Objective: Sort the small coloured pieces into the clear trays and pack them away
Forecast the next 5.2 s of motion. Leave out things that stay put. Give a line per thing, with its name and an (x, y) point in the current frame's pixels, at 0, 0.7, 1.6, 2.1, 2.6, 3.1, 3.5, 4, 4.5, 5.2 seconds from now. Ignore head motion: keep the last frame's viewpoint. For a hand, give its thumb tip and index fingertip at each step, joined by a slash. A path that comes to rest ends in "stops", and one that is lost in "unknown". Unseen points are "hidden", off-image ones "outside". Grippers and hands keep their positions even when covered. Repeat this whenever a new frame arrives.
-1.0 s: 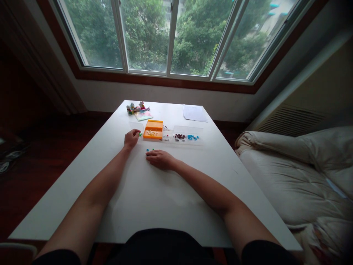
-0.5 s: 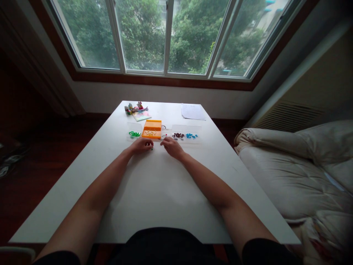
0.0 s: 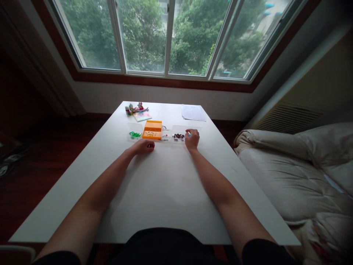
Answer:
left hand: (152, 149)/(153, 149) (151, 147)/(151, 148) (150, 147)/(151, 148) (150, 144)/(151, 145) (138, 132)/(137, 132) (137, 134)/(138, 131) (141, 135)/(143, 134) (143, 138)/(145, 137) (141, 136)/(144, 136) (141, 135)/(143, 136)
right hand: (188, 133)/(186, 131) (179, 136)/(176, 136) (163, 147)/(160, 147) (166, 146)/(162, 146) (152, 161)/(145, 153) (151, 162)/(145, 155) (151, 159)/(145, 155) (180, 133)/(177, 129) (187, 136)/(186, 136) (188, 144)/(186, 144)

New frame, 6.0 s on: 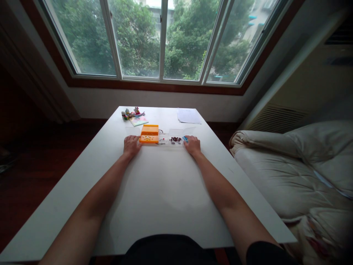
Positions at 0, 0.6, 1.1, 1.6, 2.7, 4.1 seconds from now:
clear tray with green pieces: (134, 135) (135, 135) (145, 134) (152, 132) (152, 132) (150, 135)
orange hinged box: (149, 135) (151, 134) (161, 133) (166, 132) stops
clear tray for dark red pieces: (175, 138) (176, 137) (185, 135) (190, 134) stops
clear tray for blue pieces: (189, 137) (190, 136) (198, 134) (204, 133) stops
clear tray with a few red and white pieces: (164, 139) (164, 139) (174, 137) (180, 136) (180, 132) (180, 135)
left hand: (141, 143)/(142, 137) (143, 143)/(145, 140) (155, 140)/(154, 139) (160, 138)/(160, 138) (158, 141)/(159, 136) (159, 157)/(159, 145)
right hand: (186, 141)/(185, 137) (181, 142)/(182, 142) (189, 139)/(189, 139) (195, 138)/(196, 135) (176, 142)/(175, 138) (163, 157)/(164, 145)

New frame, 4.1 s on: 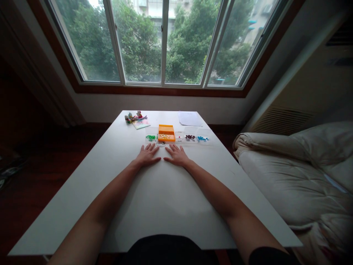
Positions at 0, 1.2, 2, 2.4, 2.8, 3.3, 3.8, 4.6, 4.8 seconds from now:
clear tray with green pieces: (152, 136) (152, 136) (152, 136) (152, 136) (152, 136) (152, 136) (147, 140) (165, 145) (165, 146)

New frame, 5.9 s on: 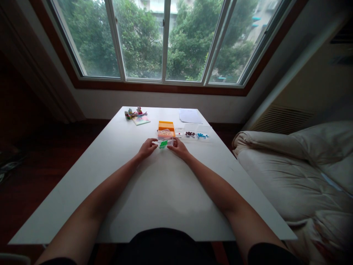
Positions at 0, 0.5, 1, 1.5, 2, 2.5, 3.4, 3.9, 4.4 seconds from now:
clear tray for dark red pieces: (190, 133) (190, 133) (190, 134) (191, 138) (188, 140) (179, 136) (167, 143) (168, 139) (179, 136)
left hand: (157, 145)/(158, 141) (161, 150)/(159, 139) (160, 149)/(155, 133) (160, 148)/(154, 132) (159, 149)/(154, 133) (165, 153)/(162, 137) (164, 154)/(162, 137) (163, 152)/(159, 135) (160, 149)/(154, 134)
right hand: (168, 147)/(169, 139) (168, 146)/(166, 140) (188, 140)/(191, 136) (199, 138)/(201, 138) (195, 139)/(196, 141) (186, 133)/(183, 132) (176, 142)/(171, 139) (179, 141)/(174, 136) (185, 137)/(186, 132)

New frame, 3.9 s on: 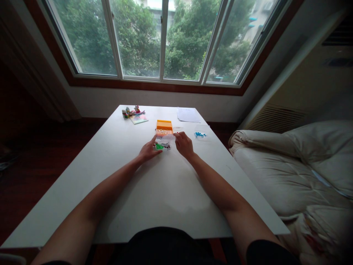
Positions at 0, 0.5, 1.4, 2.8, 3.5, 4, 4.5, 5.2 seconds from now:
clear tray with green pieces: (162, 145) (159, 142) (155, 139) (156, 140) (162, 142) (165, 146) stops
clear tray for dark red pieces: (167, 138) (178, 135) (174, 140) stops
clear tray for blue pieces: (201, 133) (201, 133) (201, 133) (191, 139) (180, 139) (168, 140) (161, 143) (165, 137)
left hand: (161, 151)/(157, 134) (158, 148)/(152, 133) (156, 146)/(148, 132) (156, 147)/(150, 132) (160, 150)/(155, 133) (165, 152)/(163, 142) stops
right hand: (178, 140)/(173, 135) (184, 136)/(184, 131) (171, 145)/(170, 145) (199, 137)/(199, 140) unknown

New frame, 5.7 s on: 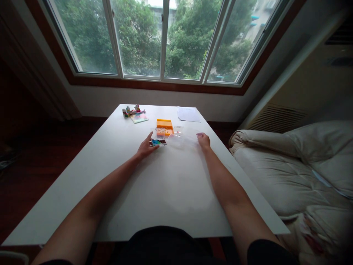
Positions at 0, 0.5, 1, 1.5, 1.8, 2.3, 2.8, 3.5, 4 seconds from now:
clear tray with green pieces: (158, 140) (158, 139) (152, 136) (150, 135) (143, 133) (140, 133) (139, 130) (142, 132) (151, 138)
orange hinged box: (164, 127) (164, 127) (164, 127) (163, 127) (161, 128) (155, 135) (157, 135) (162, 126) (163, 122)
left hand: (159, 146)/(152, 132) (158, 146)/(153, 131) (154, 142)/(145, 131) (152, 142)/(143, 128) (146, 139)/(135, 127) (144, 139)/(133, 127) (142, 136)/(129, 125) (144, 138)/(132, 127) (151, 143)/(145, 129)
right hand: (199, 136)/(197, 134) (190, 135)/(190, 137) (187, 138)/(188, 139) (165, 136)/(166, 133) (163, 136)/(163, 136) (162, 139)/(162, 140) (166, 135)/(166, 134) (170, 126)/(170, 125) (171, 117)/(171, 120)

